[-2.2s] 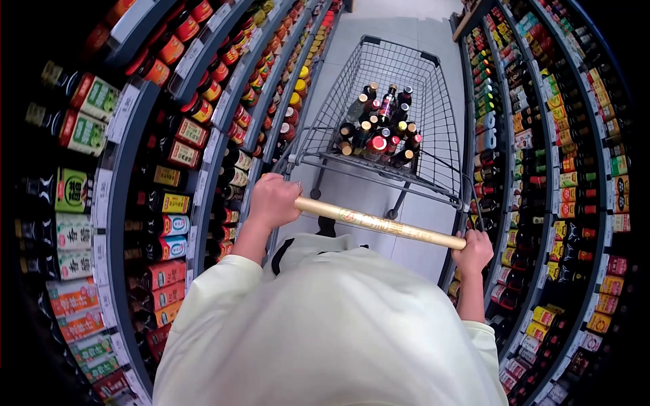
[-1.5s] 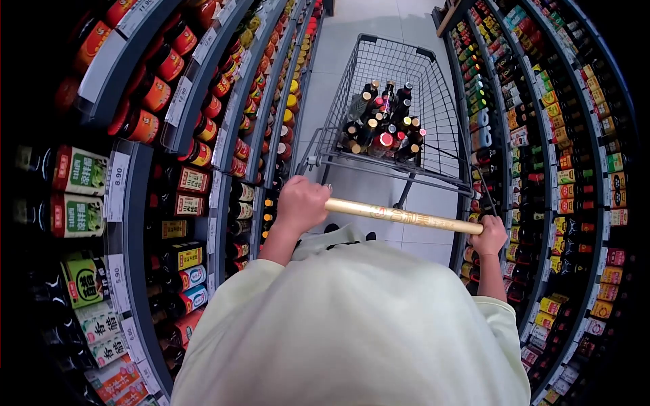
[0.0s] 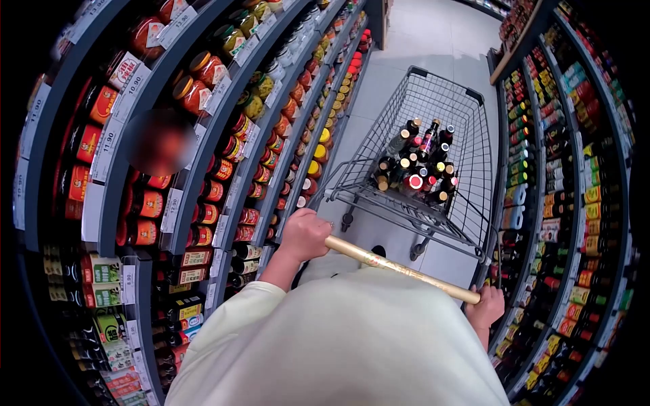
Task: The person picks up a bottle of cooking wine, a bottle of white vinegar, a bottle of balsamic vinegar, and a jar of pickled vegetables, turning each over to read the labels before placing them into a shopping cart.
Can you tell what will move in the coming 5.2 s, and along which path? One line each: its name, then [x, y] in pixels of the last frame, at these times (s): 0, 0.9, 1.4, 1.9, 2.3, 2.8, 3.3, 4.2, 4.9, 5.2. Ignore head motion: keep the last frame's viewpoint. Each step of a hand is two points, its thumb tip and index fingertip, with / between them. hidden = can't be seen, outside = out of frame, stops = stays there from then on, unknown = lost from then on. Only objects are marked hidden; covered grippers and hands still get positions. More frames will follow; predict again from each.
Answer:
wire shopping cart: [421, 167] [399, 139] [427, 139] stops
red-lidded chili sauce jar: [161, 145] [161, 145] [160, 145] [182, 108] [248, 110] [325, 134] [354, 146] [366, 154] stops
left hand: [325, 236]/[325, 234] [299, 195]/[299, 175] [198, 164]/[168, 161] [200, 160]/[170, 157] [195, 150]/[221, 125] [280, 166]/[306, 138] [323, 177]/[317, 137] [339, 189]/[335, 139] [322, 161]/[349, 152] [327, 168]/[343, 145]
right hand: [476, 288]/[481, 297] [377, 181]/[386, 155] [155, 151]/[153, 127] [172, 108]/[187, 93] [246, 96]/[257, 79] [352, 103]/[337, 96] [399, 121]/[377, 115] [408, 123]/[387, 126] [365, 166]/[389, 124] [356, 169]/[386, 126]

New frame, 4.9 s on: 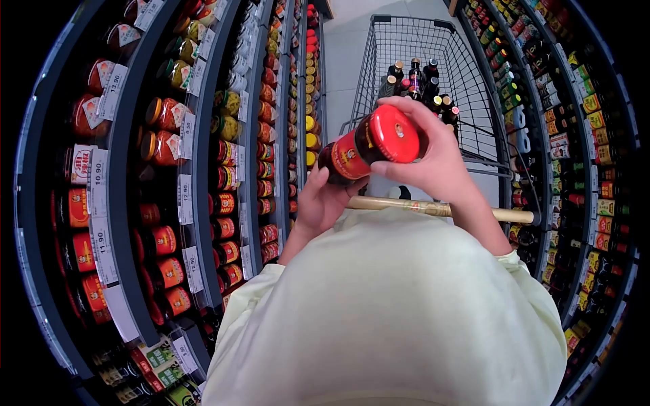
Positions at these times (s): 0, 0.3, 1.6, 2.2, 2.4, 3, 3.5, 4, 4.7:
wire shopping cart: [418, 93] [418, 93] [418, 93] [412, 98] [410, 92] [409, 85] [410, 90] [407, 85] [417, 92]
red-lidded chili sauce jar: [368, 146] [369, 151] [422, 126] [444, 57] [442, 51] [437, 65] [435, 75] stops
left hand: [323, 170]/[347, 147] [332, 177]/[338, 141] [378, 168]/[384, 154] [379, 174]/[375, 154] [377, 170]/[368, 154] [375, 178]/[366, 160] [376, 187]/[367, 169] [378, 177]/[369, 160] [372, 172]/[358, 172]
right hand: [376, 167]/[384, 107] [367, 173]/[383, 111] [438, 145]/[436, 121] [471, 80]/[483, 77] [459, 70]/[475, 64] [441, 81]/[451, 71] [437, 87]/[446, 77] [441, 86]/[453, 72] [521, 215]/[515, 194]

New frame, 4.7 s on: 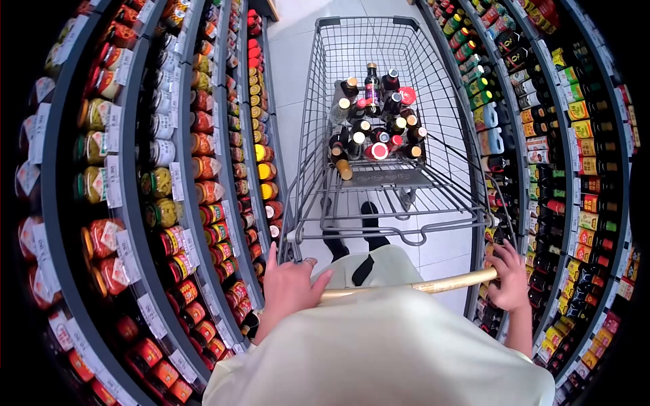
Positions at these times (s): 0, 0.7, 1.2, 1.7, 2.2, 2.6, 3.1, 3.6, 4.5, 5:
wire shopping cart: [378, 142] [382, 148] [377, 141] [376, 123] [361, 68] [331, 28] [315, 5] outside outside outside
left hand: [328, 273]/[313, 267] [326, 287]/[306, 288] [333, 273]/[306, 261] [305, 219]/[289, 229] [291, 156]/[277, 167] [303, 143]/[279, 126] [280, 83]/[283, 79] [284, 44]/[285, 43] outside outside
right hand: [496, 285]/[492, 261] [494, 257]/[499, 256] [496, 241]/[496, 229] [496, 207]/[493, 193] [490, 154]/[486, 142] [480, 114]/[481, 106] [472, 72]/[474, 67] [464, 40]/[464, 35] outside outside

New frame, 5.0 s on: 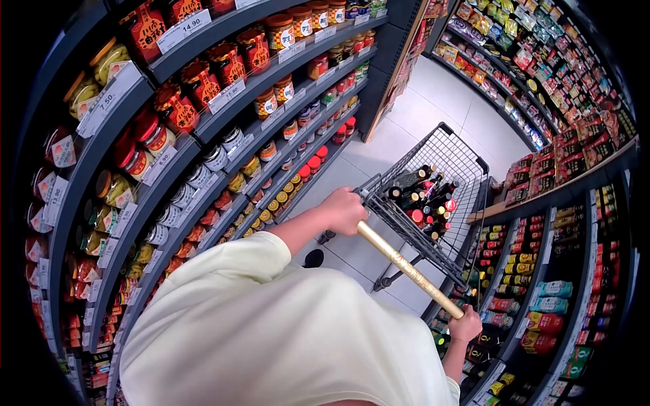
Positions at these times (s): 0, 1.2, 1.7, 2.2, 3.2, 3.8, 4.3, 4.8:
wire shopping cart: [427, 201] [444, 175] [442, 160] [452, 164] stops
orange-lidded pickled vegetable jar: [279, 32] [279, 32] [279, 32] [279, 32] [296, 23] [384, 89] [415, 109] [420, 122]
left hand: [352, 228]/[353, 224] [386, 178]/[388, 176] [387, 173]/[395, 167] [317, 81]/[297, 55] [297, 61]/[292, 55] [354, 76]/[372, 89] [404, 119]/[402, 96] [402, 139]/[418, 106]
right hand: [457, 315]/[463, 313] [473, 275]/[477, 275] [467, 202]/[468, 203] [309, 41]/[310, 25] [293, 24]/[312, 4] [405, 74]/[410, 66] [430, 101]/[434, 96] [430, 115]/[433, 108]

